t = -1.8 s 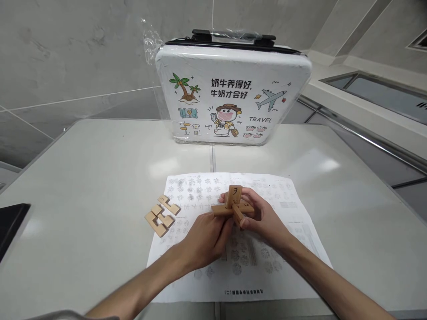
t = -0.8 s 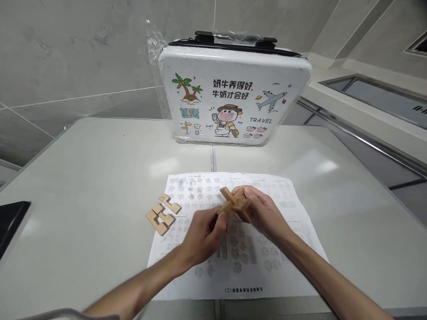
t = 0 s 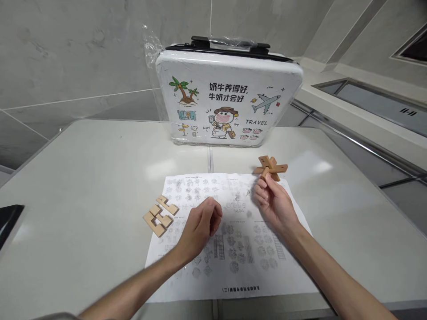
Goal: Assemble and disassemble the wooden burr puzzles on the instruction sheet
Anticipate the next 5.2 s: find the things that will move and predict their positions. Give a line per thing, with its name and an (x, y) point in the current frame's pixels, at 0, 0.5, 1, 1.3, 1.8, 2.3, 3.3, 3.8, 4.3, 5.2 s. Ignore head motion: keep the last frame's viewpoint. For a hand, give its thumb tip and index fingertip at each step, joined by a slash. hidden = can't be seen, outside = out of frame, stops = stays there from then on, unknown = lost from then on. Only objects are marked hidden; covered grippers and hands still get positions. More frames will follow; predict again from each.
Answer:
light wooden burr puzzle pieces: (161, 216) (161, 216) (161, 216) (161, 216) (162, 218) (167, 212) (220, 199) (219, 185) (221, 189) (212, 182)
brown flat C-notched puzzle piece: (266, 173) (273, 175) stops
left hand: (213, 198)/(219, 221) (218, 201)/(221, 224) (226, 207)/(226, 229) (204, 225)/(202, 215) (181, 220)/(152, 197) (178, 214)/(159, 193) (220, 230)/(215, 196) (223, 222)/(218, 188) (225, 228)/(222, 192) (219, 207)/(209, 181)
right hand: (265, 174)/(267, 184) (273, 171)/(278, 181) (272, 172)/(272, 181) (250, 182)/(257, 195) (246, 187)/(249, 195) (242, 189)/(243, 195) (219, 225)/(226, 215) (231, 206)/(223, 196) (228, 206)/(225, 203) (220, 215)/(220, 209)

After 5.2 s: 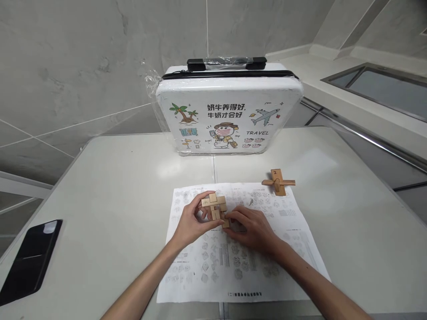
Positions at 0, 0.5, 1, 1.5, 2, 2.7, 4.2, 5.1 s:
light wooden burr puzzle pieces: (215, 208) (215, 206) (220, 213) (222, 216) (224, 216) (228, 213) (259, 182) (259, 182)
left hand: (224, 222)/(214, 195) (223, 219)/(213, 193) (229, 230)/(221, 200) (224, 222)/(225, 203) (229, 234)/(226, 201) (227, 234)/(225, 196) (224, 217)/(226, 212) (179, 182)/(179, 188)
right hand: (226, 226)/(226, 221) (236, 215)/(231, 207) (236, 218)/(229, 211) (234, 220)/(226, 213) (236, 216)/(231, 207) (236, 210)/(238, 225) (243, 199)/(247, 208) (229, 219)/(232, 226)

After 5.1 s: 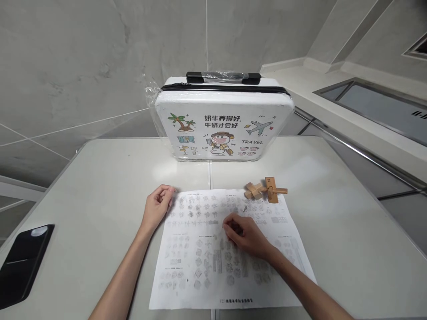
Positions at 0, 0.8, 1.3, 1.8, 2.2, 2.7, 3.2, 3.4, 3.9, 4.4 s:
brown flat puzzle piece with cross-shaped slot: (272, 189) (272, 189) (272, 189) (272, 189) (272, 189) (272, 189) (272, 189) (271, 185) (279, 187) (219, 238)
brown flat puzzle piece with oblong slot: (280, 190) (280, 190) (280, 190) (280, 190) (280, 190) (280, 190) (280, 190) (280, 188) (273, 185) (213, 231)
brown flat C-notched puzzle piece: (270, 192) (270, 192) (270, 192) (270, 192) (270, 192) (270, 192) (270, 192) (270, 189) (267, 189) (228, 246)
left hand: (175, 188)/(176, 195) (175, 189)/(176, 197) (173, 189)/(174, 195) (175, 193)/(175, 199) (176, 193)/(176, 198) (177, 191)/(176, 197) (177, 190)/(176, 195) (176, 190)/(176, 195) (176, 191)/(176, 197) (225, 289)/(232, 207)
right hand: (223, 226)/(226, 233) (224, 228)/(226, 234) (223, 227)/(225, 234) (223, 226)/(225, 232) (224, 225)/(225, 231) (238, 210)/(239, 217) (278, 189)/(269, 205) (277, 187)/(269, 203) (266, 192)/(257, 206) (237, 244)/(249, 265)

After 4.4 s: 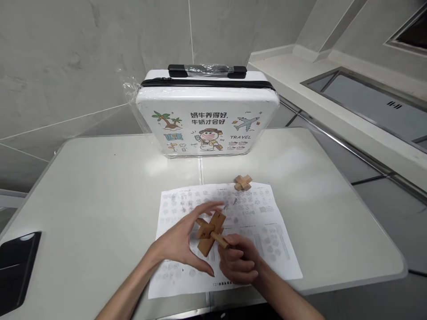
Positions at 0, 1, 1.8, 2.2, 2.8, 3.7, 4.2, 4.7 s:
brown flat puzzle piece with cross-shaped slot: (211, 233) (209, 238) (204, 243) (171, 207) (168, 203) (165, 205) stops
brown flat puzzle piece with oblong slot: (205, 227) (210, 235) (212, 238) (210, 237) (212, 226) (169, 244) (129, 235) (146, 222)
brown flat C-notched puzzle piece: (220, 239) (219, 236) (218, 237) (217, 236) (216, 229) (190, 242) (193, 211) (178, 200)
left hand: (216, 279)/(220, 204) (214, 259)/(214, 218) (212, 267)/(207, 219) (181, 217)/(172, 192) (180, 215)/(167, 190) (170, 236)/(180, 224) (137, 226)/(140, 214) (151, 208)/(147, 207)
right hand: (227, 238)/(238, 255) (226, 237)/(220, 237) (225, 239)/(219, 237) (228, 238)/(223, 239) (227, 233)/(223, 233) (201, 242)/(203, 248) (206, 214)/(207, 216) (187, 201)/(191, 205)

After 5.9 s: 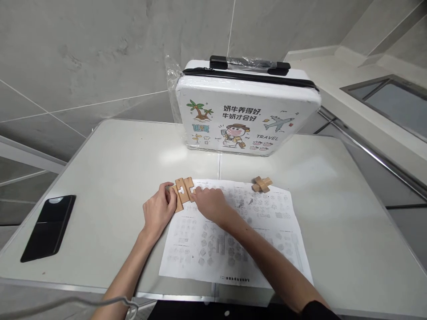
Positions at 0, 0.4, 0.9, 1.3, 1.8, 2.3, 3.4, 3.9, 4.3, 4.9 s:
light wooden burr puzzle pieces: (262, 185) (262, 185) (262, 183) (233, 211) (223, 226) (225, 225) (221, 222) (220, 223) (211, 221) (212, 222)
left hand: (173, 190)/(173, 186) (172, 192)/(170, 188) (195, 207)/(199, 205) (227, 220)/(226, 200) (229, 243)/(232, 209) (231, 244)/(232, 210) (217, 232)/(219, 210) (216, 232)/(217, 224) (200, 223)/(196, 227) (205, 235)/(199, 236)
right hand: (193, 195)/(199, 199) (243, 192)/(241, 206) (267, 183)/(267, 196) (234, 219)/(240, 238) (228, 232)/(227, 241) (233, 230)/(228, 226) (235, 227)/(228, 221) (233, 229)/(226, 223) (228, 232)/(227, 232) (224, 232)/(225, 232)

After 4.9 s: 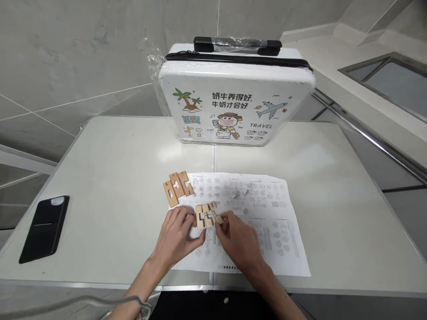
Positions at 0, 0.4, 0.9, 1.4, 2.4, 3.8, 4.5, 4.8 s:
light wooden burr puzzle pieces: (207, 215) (208, 216) (193, 220) (173, 221) (171, 217) stops
brown flat puzzle piece with oblong slot: (170, 194) (170, 194) (170, 194) (170, 194) (170, 194) (170, 194) (167, 184) (169, 185)
left hand: (200, 228)/(194, 230) (217, 232)/(211, 200) (203, 228)/(195, 206) (185, 224)/(170, 207) (154, 166)/(153, 166) (156, 166)/(156, 168) (167, 182)/(165, 173) (182, 196)/(177, 171)
right hand: (219, 225)/(220, 224) (227, 231)/(224, 224) (243, 232)/(239, 228) (243, 233)/(239, 231) (244, 225)/(240, 226) (246, 223)/(242, 225) stops

